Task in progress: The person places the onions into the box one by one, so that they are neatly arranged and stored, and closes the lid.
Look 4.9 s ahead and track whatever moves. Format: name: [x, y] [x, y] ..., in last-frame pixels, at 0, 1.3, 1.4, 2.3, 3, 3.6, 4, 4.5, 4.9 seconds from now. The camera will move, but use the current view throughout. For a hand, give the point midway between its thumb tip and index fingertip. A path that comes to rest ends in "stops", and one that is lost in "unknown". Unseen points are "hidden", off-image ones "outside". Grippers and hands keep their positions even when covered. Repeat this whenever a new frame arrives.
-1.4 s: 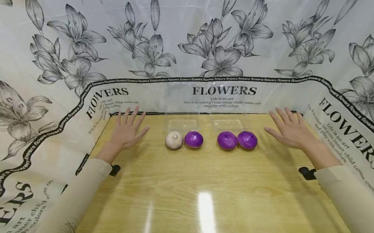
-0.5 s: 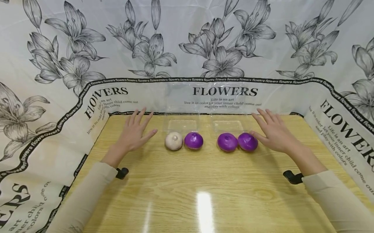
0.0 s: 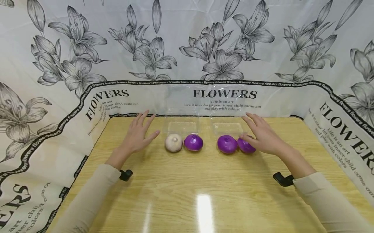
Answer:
small glossy purple onion: [193, 142] [193, 142] [193, 142] [193, 142] [193, 142] [195, 143] [196, 139] [194, 134] [188, 128]
left hand: [163, 122] [168, 121] [168, 121] [168, 124] [171, 126] stops
right hand: [246, 125] [218, 133] [216, 134] [202, 140] [199, 143] [200, 142] [202, 140] [200, 134] [194, 128]

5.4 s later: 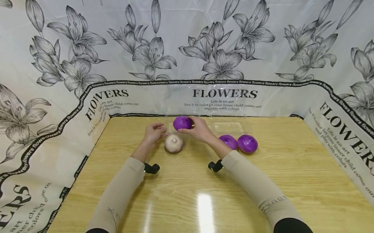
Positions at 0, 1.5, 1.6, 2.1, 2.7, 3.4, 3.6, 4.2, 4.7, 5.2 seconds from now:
right hand: [188, 125] [182, 124] [182, 124] [181, 126] [182, 126] [186, 123] [187, 125] [187, 130] [187, 136] [184, 145]

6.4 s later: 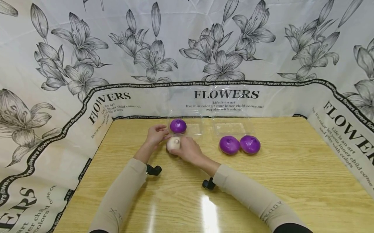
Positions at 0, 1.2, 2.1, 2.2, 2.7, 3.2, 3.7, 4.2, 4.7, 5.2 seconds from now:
white onion: [175, 145] [184, 138] [190, 125] [190, 125] [193, 123] stops
right hand: [179, 148] [189, 142] [196, 127] [195, 127] [198, 127] [199, 128] [199, 128] [198, 118] [206, 100] [206, 98]

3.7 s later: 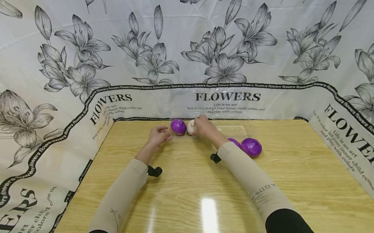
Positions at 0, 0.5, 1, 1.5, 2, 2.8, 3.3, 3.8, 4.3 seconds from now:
right hand: [200, 130] [199, 120] [208, 102] [208, 100] [208, 105] [211, 123] [210, 130] stops

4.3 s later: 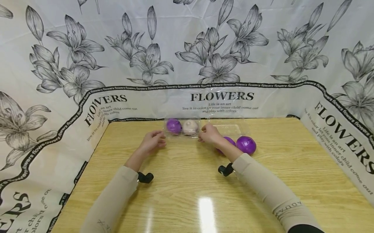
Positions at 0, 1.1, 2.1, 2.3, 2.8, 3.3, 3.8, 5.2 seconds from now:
left hand: [170, 132] [171, 132] [168, 131] [167, 130] [176, 129] [195, 127] [212, 130] [219, 131]
right hand: [207, 131] [205, 132] [208, 131] [211, 131] [227, 130] [247, 130] [254, 141] [250, 144]

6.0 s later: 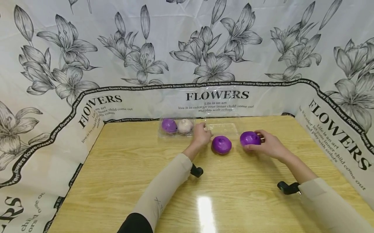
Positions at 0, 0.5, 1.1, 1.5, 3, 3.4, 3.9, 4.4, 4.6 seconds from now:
glossy purple onion: [250, 140] [247, 129] [234, 124] [231, 125] [215, 127] stops
right hand: [255, 139] [252, 128] [238, 123] [235, 123] [220, 126] [220, 127] [222, 124] [225, 126] [225, 126]

